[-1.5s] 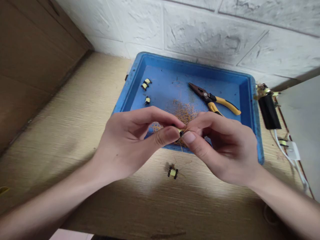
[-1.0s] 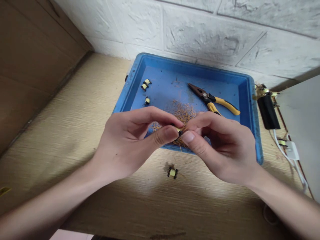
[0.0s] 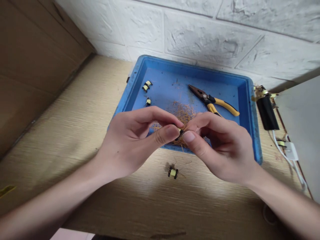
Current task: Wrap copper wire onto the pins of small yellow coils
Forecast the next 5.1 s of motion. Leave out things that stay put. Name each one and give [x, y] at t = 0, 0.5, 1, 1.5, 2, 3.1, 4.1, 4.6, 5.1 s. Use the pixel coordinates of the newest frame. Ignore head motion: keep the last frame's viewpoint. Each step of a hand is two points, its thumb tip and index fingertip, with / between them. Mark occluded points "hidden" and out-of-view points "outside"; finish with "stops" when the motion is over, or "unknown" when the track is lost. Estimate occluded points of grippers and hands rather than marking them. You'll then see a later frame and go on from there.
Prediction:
small yellow coil with black pins and copper wire leads: [179, 131] [180, 132] [176, 134] [172, 132] [173, 124] [178, 128] stops
left hand: [184, 128]/[183, 129] [181, 129]/[183, 131] [182, 128]/[179, 132] [179, 126]/[178, 130] [171, 121]/[174, 119] [179, 124]/[178, 125] [176, 128]/[173, 128] [176, 128]/[175, 128] [175, 125]/[173, 125]
right hand: [181, 140]/[186, 143] [183, 138]/[189, 144] [180, 138]/[184, 139] [194, 118]/[199, 127] [175, 159]/[183, 135] [185, 130]/[188, 135] [184, 137]/[182, 134] [187, 135]/[184, 139] [186, 136]/[182, 139]

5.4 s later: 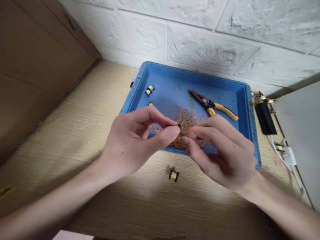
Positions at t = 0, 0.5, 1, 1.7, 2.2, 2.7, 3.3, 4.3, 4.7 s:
left hand: [177, 129]/[174, 131] [175, 127]/[175, 127] [175, 126]/[176, 128] [173, 129]/[177, 129] [177, 134]/[182, 133] [179, 133]/[180, 133] [177, 128]/[177, 128] stops
right hand: [187, 140]/[183, 142] [190, 139]/[183, 143] [188, 136]/[184, 141] [188, 136]/[187, 144] [187, 138]/[195, 149] [187, 137]/[194, 148] [187, 136]/[190, 145] stops

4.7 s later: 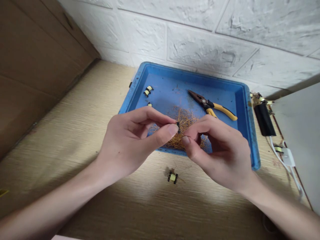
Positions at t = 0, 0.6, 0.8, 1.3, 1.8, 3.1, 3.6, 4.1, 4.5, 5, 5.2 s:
small yellow coil with black pins and copper wire leads: [177, 127] [178, 129] [179, 129] [180, 132] [181, 132] [178, 130] [179, 132] [180, 133] [180, 131] [178, 129] [178, 129]
left hand: [175, 127]/[175, 128] [173, 129]/[176, 128] [173, 129]/[177, 130] [174, 132]/[180, 134] [174, 130]/[179, 131] [176, 130]/[177, 131] [176, 131]/[178, 131] [176, 132]/[179, 133] [176, 131]/[179, 130] stops
right hand: [187, 139]/[187, 146] [185, 139]/[187, 146] [185, 138]/[187, 146] [186, 139]/[191, 149] [187, 137]/[188, 145] [190, 136]/[184, 137] [183, 140]/[183, 141] stops

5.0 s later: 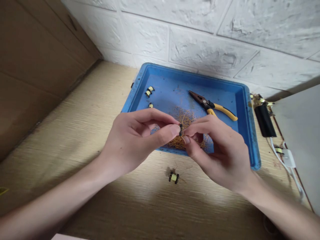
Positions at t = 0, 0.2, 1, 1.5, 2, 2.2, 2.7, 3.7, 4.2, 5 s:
small yellow coil with black pins and copper wire leads: [179, 129] [179, 129] [181, 130] [180, 131] [181, 133] [181, 133] [182, 133] [179, 134] [181, 133] [185, 138]
left hand: [177, 129]/[179, 128] [176, 129]/[179, 129] [175, 129]/[180, 131] [175, 129]/[180, 131] [176, 131]/[181, 133] [176, 132]/[181, 135] [174, 132]/[182, 134] [177, 137]/[183, 136] [179, 134]/[185, 135] [180, 137]/[187, 137]
right hand: [186, 140]/[184, 142] [188, 139]/[186, 142] [185, 138]/[186, 142] [186, 138]/[188, 143] [187, 139]/[189, 148] [187, 140]/[190, 149] [187, 138]/[191, 149] [187, 140]/[194, 152] [188, 138]/[194, 148] [188, 140]/[197, 152]

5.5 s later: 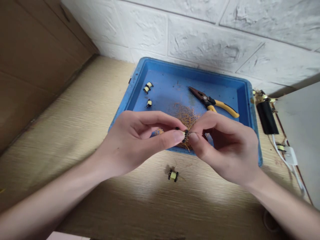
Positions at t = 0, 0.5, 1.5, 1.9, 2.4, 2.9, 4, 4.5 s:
right hand: [188, 136]/[197, 147] [185, 140]/[195, 147] [180, 152]/[193, 145] [180, 148]/[192, 147] [183, 146]/[196, 149] [184, 139]/[195, 146] [188, 143]/[190, 147] [191, 142]/[189, 148]

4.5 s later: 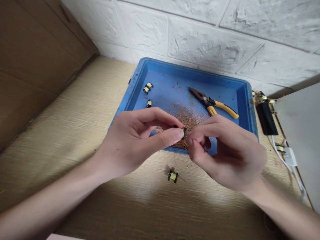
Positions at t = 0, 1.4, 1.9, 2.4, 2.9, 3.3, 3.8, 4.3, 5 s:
right hand: [191, 143]/[189, 149] [190, 137]/[192, 148] [187, 137]/[193, 148] [188, 138]/[197, 150] [187, 140]/[194, 148] [188, 138]/[192, 149] [184, 139]/[193, 148] [187, 140]/[196, 150] [184, 137]/[192, 147]

